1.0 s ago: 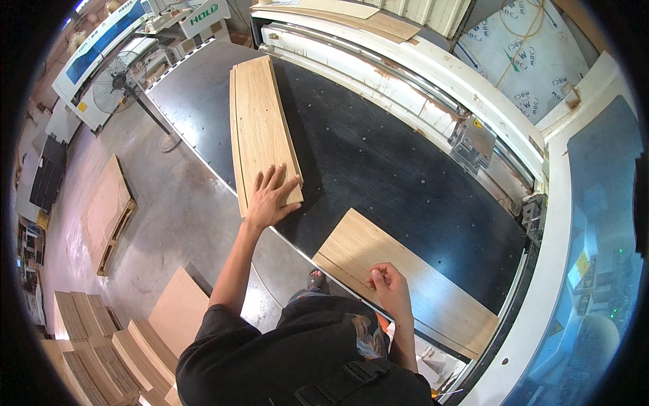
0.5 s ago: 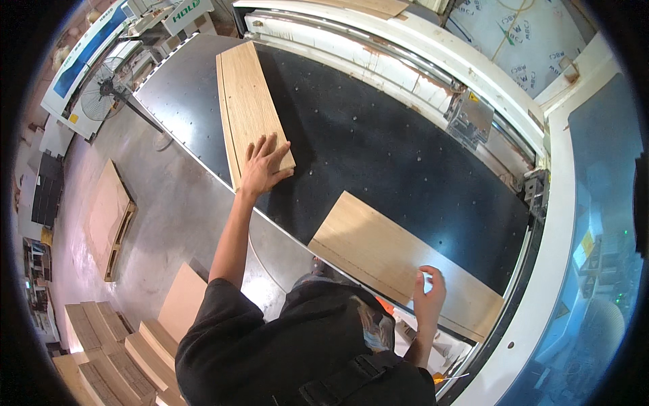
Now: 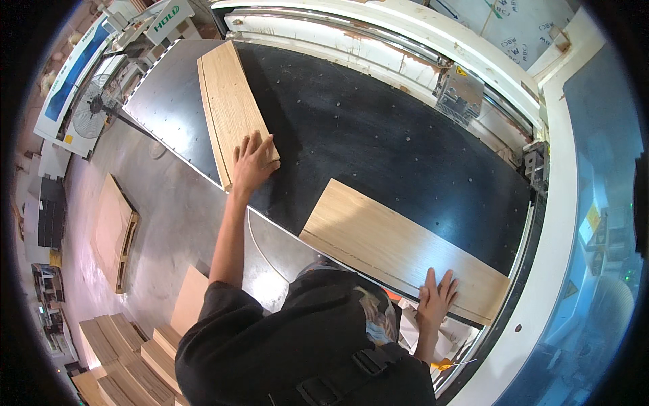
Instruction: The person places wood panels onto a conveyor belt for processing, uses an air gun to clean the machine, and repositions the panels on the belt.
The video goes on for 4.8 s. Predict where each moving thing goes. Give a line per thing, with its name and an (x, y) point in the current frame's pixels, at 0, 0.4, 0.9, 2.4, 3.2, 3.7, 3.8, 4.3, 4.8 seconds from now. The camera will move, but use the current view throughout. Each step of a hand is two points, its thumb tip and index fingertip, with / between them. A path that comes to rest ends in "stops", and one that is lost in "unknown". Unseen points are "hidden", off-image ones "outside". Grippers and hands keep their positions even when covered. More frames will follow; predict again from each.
light wood panel with groove: (404, 251) (414, 245) (442, 200) (490, 160) (487, 158) (486, 153) (486, 151) (485, 157) (488, 161)
left hand: (280, 165)/(273, 136) (365, 220)/(368, 190) (385, 172)/(389, 147) (429, 143)/(434, 128) (432, 146)/(421, 119) (436, 146)/(425, 119) (435, 145)/(425, 118) (436, 146)/(425, 117) (429, 145)/(420, 116)
right hand: (425, 288)/(431, 272) (423, 276)/(437, 256) (447, 233)/(458, 217) (495, 190)/(515, 199) (488, 186)/(513, 194) unknown

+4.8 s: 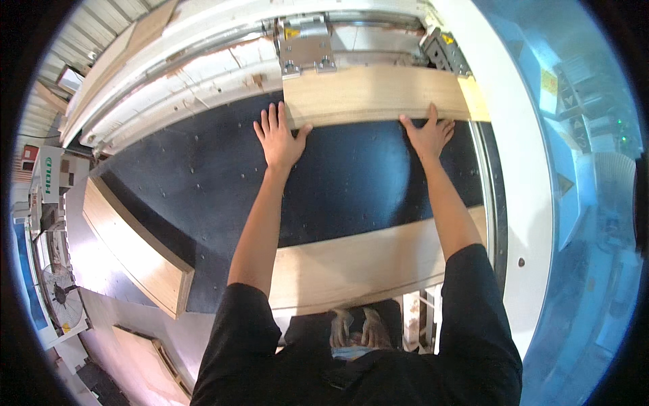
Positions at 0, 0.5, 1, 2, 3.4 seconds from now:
light wood panel with groove: (383, 94) (439, 97) stops
yellow-handled air gun: (455, 312) (455, 312) (466, 308) (406, 286) (378, 291)
left hand: (308, 126)/(278, 104) (311, 156)/(289, 129) (312, 153)/(295, 128) (312, 163)/(297, 140) (313, 164)/(298, 141)
right hand: (399, 117)/(434, 105) (430, 185)/(444, 166) (459, 302)/(469, 302) (399, 287)/(399, 289) (369, 300)/(374, 298)

